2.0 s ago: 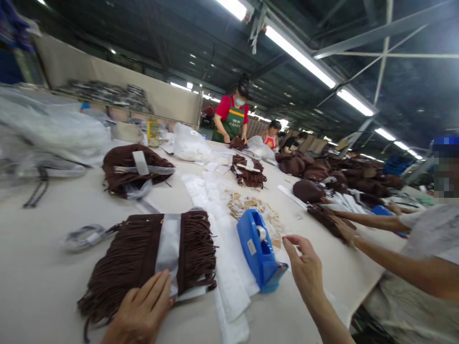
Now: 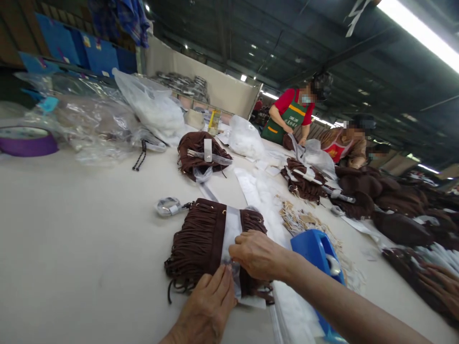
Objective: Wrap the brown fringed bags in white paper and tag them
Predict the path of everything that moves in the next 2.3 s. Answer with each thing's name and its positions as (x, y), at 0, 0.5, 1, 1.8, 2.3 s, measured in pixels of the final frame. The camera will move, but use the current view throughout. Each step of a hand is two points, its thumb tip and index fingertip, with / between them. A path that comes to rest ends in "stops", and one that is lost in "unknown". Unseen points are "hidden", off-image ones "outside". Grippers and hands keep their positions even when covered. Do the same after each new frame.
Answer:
right hand: (236, 258)/(238, 262) (229, 258)/(232, 255) (231, 263)/(231, 253) (235, 237)/(237, 228) (241, 282)/(234, 269)

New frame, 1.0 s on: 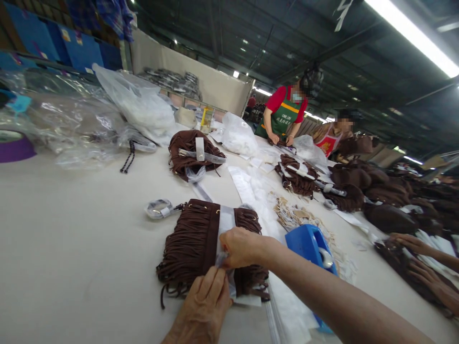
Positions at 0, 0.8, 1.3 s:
right hand: (225, 263)/(226, 252) (229, 236)/(231, 227) (236, 281)/(228, 268)

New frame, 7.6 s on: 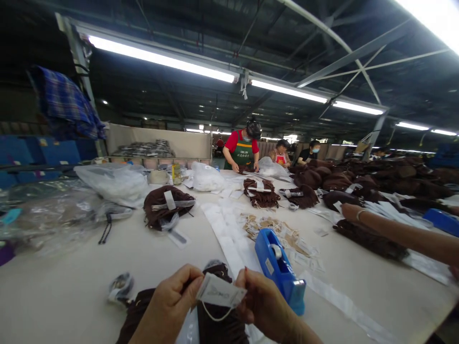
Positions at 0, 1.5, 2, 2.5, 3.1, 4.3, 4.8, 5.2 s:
hang tag with string: (220, 291) outside outside outside outside (159, 330) (151, 327) (154, 323)
left hand: (205, 278)/(203, 294) (185, 280)/(178, 302) (177, 279)/(167, 297) (168, 306)/(151, 333) outside (118, 308)/(137, 288) (128, 307)/(132, 302) (130, 308)/(131, 303)
right hand: (247, 269)/(243, 295) outside/(186, 307) unknown

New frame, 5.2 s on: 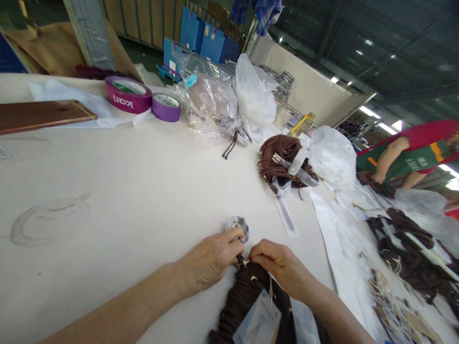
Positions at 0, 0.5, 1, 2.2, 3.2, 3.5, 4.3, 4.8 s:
hang tag with string: (258, 321) (259, 322) (257, 328) (249, 343) (249, 342) outside outside (248, 341)
left hand: (235, 260)/(239, 259) (236, 258)/(239, 260) (228, 262)/(229, 267) (225, 270)/(229, 272) (213, 280)/(211, 292) (206, 279)/(203, 285) (227, 272)/(227, 272) (235, 287)/(231, 283)
right hand: (254, 257)/(252, 267) (249, 256)/(250, 268) (244, 262)/(244, 277) (240, 266)/(230, 265) (240, 267)/(232, 260) (241, 275)/(226, 269) (237, 266)/(229, 272) (257, 307)/(269, 313)

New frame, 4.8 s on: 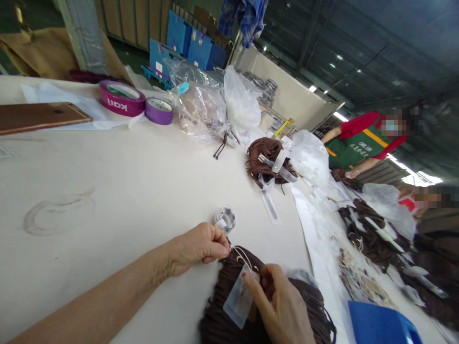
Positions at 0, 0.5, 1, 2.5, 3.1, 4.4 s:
hang tag with string: (241, 296) (245, 288) (218, 267) (215, 259) (208, 250) (182, 274)
left hand: (229, 255)/(226, 255) (233, 251)/(227, 250) (224, 284)/(214, 276) (239, 271)/(217, 265) (225, 277)/(217, 247) (227, 224)/(218, 231)
right hand: (247, 275)/(257, 280) (245, 281)/(245, 279) (226, 276)/(226, 271) (228, 291)/(227, 283) (227, 299)/(221, 272) (247, 275)/(250, 263)

